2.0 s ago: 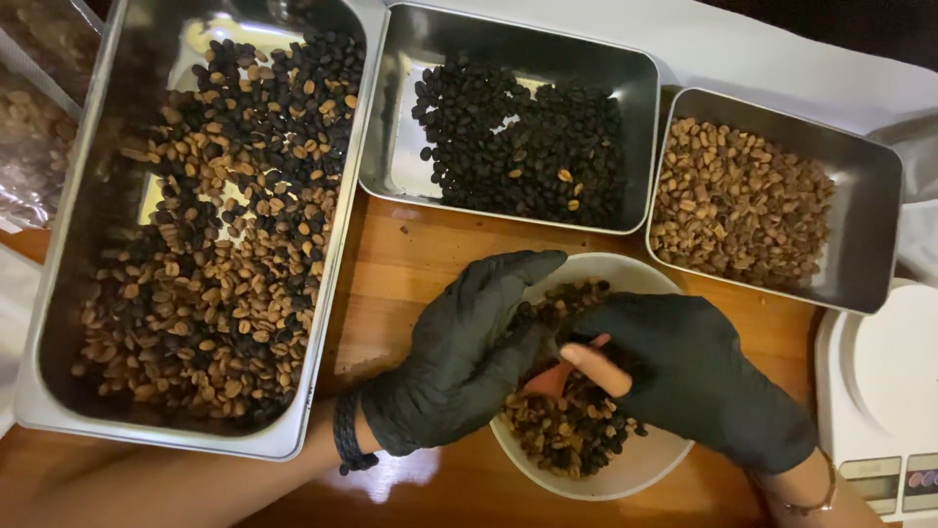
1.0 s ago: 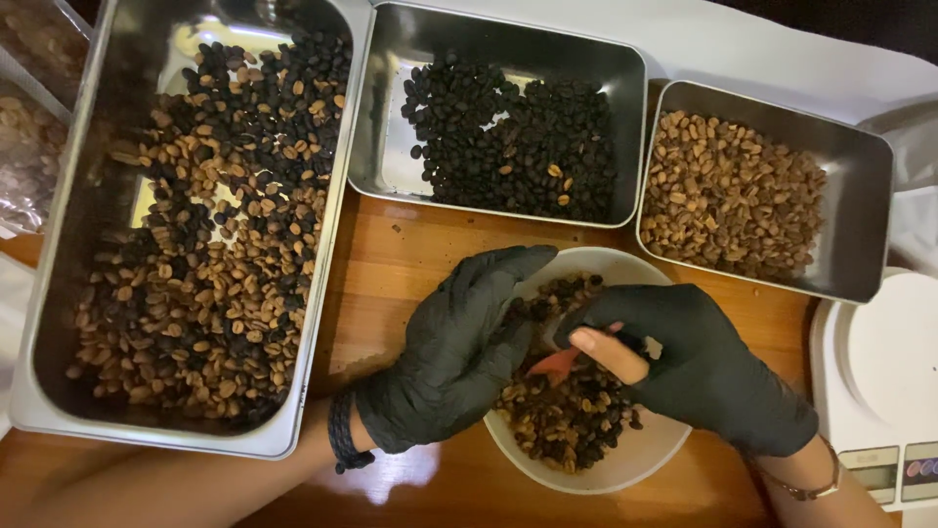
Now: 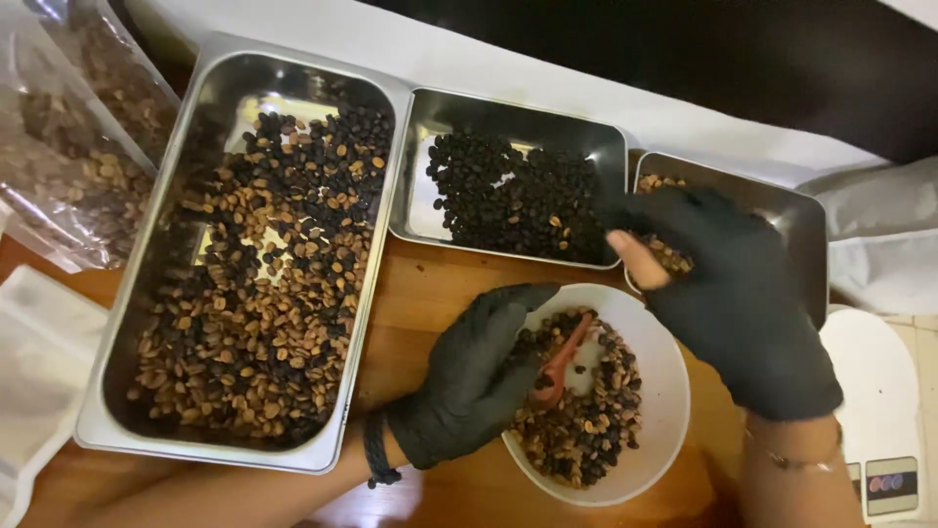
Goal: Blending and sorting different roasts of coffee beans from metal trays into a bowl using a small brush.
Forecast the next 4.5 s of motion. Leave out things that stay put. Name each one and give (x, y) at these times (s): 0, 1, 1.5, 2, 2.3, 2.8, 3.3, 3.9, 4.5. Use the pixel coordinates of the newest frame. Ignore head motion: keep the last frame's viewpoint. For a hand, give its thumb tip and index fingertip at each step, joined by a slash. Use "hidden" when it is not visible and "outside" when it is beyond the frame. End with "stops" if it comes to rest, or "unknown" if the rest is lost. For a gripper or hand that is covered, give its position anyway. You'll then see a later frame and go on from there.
right hand: (614, 236)/(608, 221) (575, 237)/(570, 233) (650, 215)/(640, 182) (679, 207)/(681, 188) (571, 242)/(573, 239) (628, 212)/(633, 191) (585, 224)/(590, 223) (577, 215)/(585, 223) (563, 223)/(566, 223)

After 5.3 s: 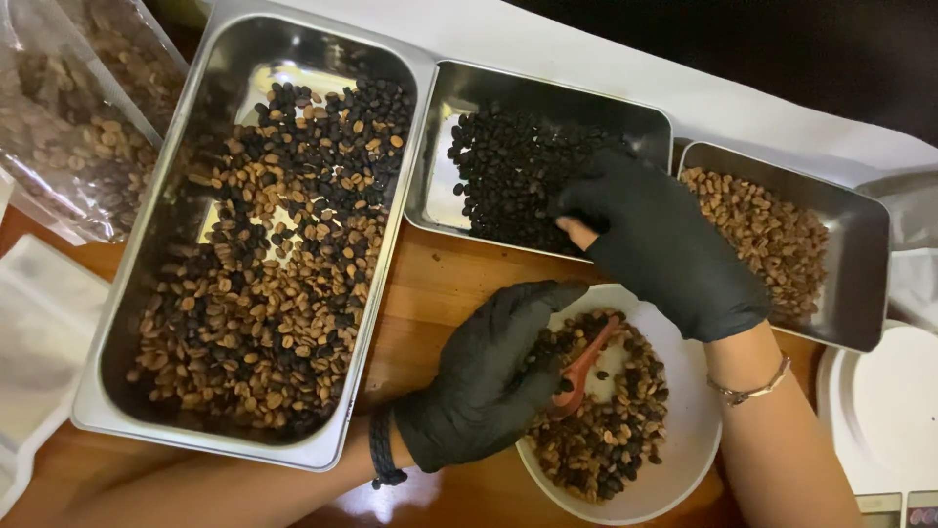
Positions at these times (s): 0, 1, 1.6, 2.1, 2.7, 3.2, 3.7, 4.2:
right hand: (561, 218)/(561, 217) (545, 224)/(539, 208) (702, 192)/(704, 165) (635, 184)/(625, 168) (601, 210)/(609, 214) (649, 200)/(633, 156) (621, 198)/(636, 170) (627, 188)/(623, 186)

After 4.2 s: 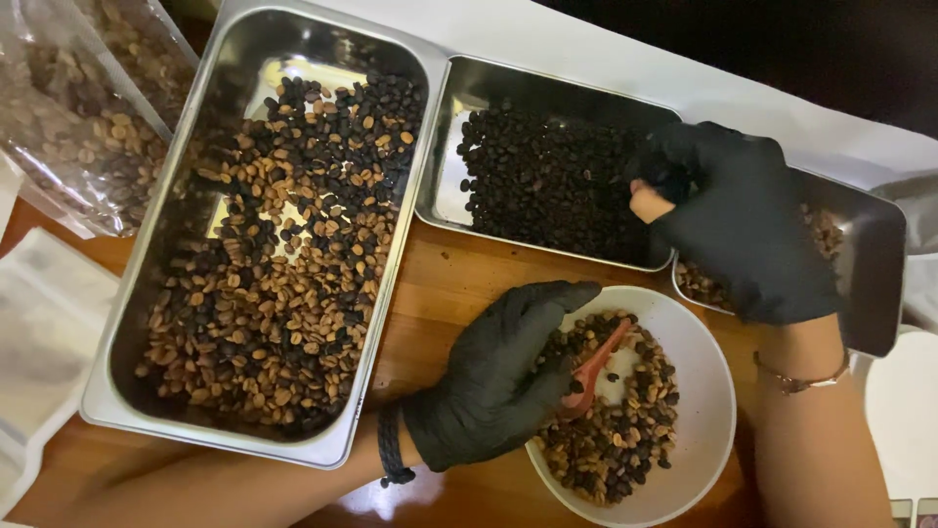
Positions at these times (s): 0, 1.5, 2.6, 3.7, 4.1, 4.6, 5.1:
small red plastic spoon: (594, 368) (594, 368) (583, 389) (605, 379) (609, 357) (604, 320) (590, 339)
left hand: (558, 365)/(589, 289) (566, 367)/(587, 291) (559, 345)/(591, 292) (555, 344)/(588, 292) (549, 334)/(584, 292) (539, 330)/(571, 282) (542, 326)/(573, 280)
right hand: (639, 188)/(635, 185) (653, 224)/(572, 169) (626, 382)/(588, 360) (628, 390)/(613, 370) (624, 373)/(600, 354) (624, 303)/(630, 324) (610, 320)/(600, 335)

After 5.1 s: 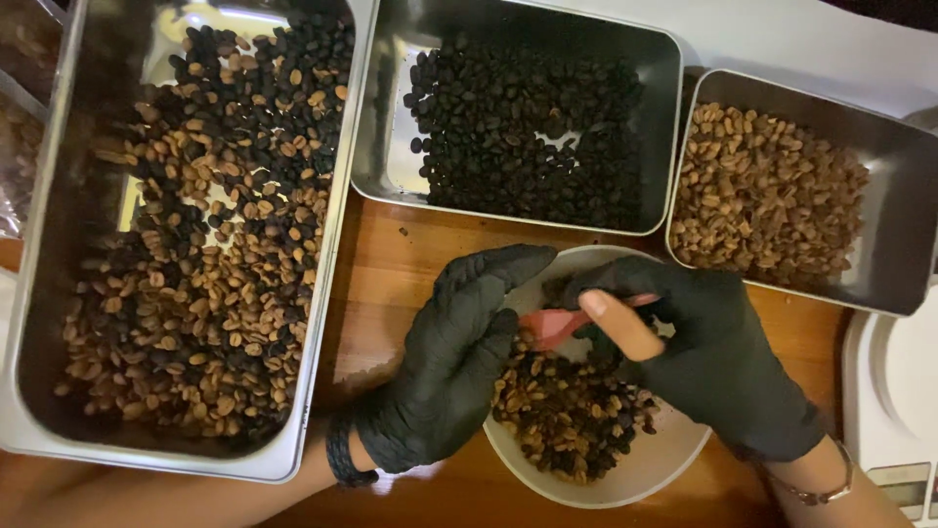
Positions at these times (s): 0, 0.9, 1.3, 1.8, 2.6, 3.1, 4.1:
small red plastic spoon: (564, 321) (553, 329) (572, 333) (569, 331) (577, 357) (589, 360) (567, 366)
right hand: (587, 298)/(577, 314) (569, 305)/(576, 324) (598, 296)/(593, 311) (587, 299)/(595, 325) (574, 312)/(593, 344) (581, 302)/(625, 343) (574, 345)/(584, 350)

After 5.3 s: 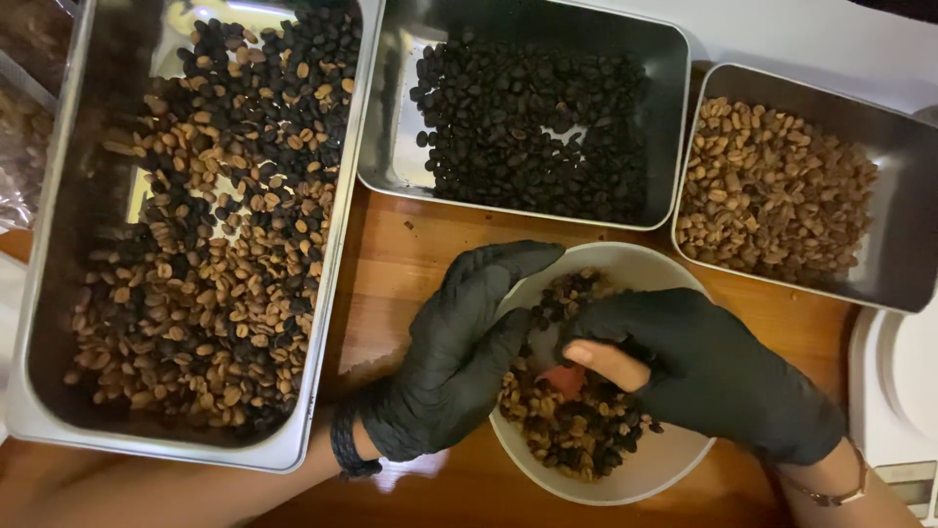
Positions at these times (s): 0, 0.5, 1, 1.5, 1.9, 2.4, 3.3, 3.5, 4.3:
small red plastic spoon: (567, 377) (574, 352) (554, 365) (570, 352) (551, 364) (575, 361) (590, 366) (599, 373) (875, 282)
right hand: (572, 349)/(582, 364) (592, 329)/(597, 344) (559, 342)/(573, 353) (588, 336)/(590, 349) (565, 338)/(564, 345) (588, 330)/(595, 355) (594, 323)/(612, 362) (594, 323)/(610, 363) (744, 264)/(722, 313)

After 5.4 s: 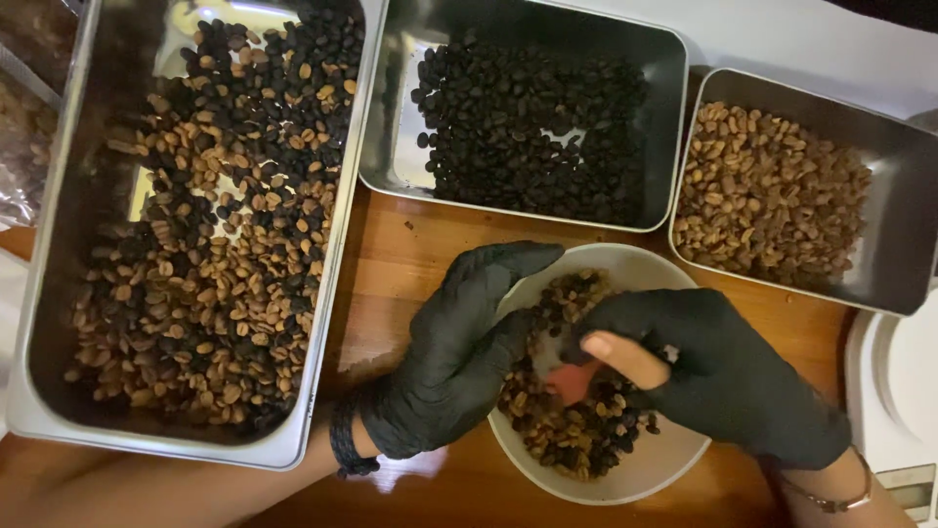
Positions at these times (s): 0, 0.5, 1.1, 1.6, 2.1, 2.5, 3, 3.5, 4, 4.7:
small red plastic spoon: (577, 375) (619, 357) (585, 312) (554, 444) (556, 389) (578, 408) (911, 257) (653, 375) (622, 370) (569, 362)
right hand: (589, 340)/(589, 356) (642, 304)/(630, 330) (608, 307)/(602, 312) (568, 429)/(559, 433) (556, 377)/(556, 377) (571, 371)/(573, 407) (893, 350)/(882, 319) (711, 393)/(668, 354) (604, 364)/(600, 360) (582, 353)/(587, 359)

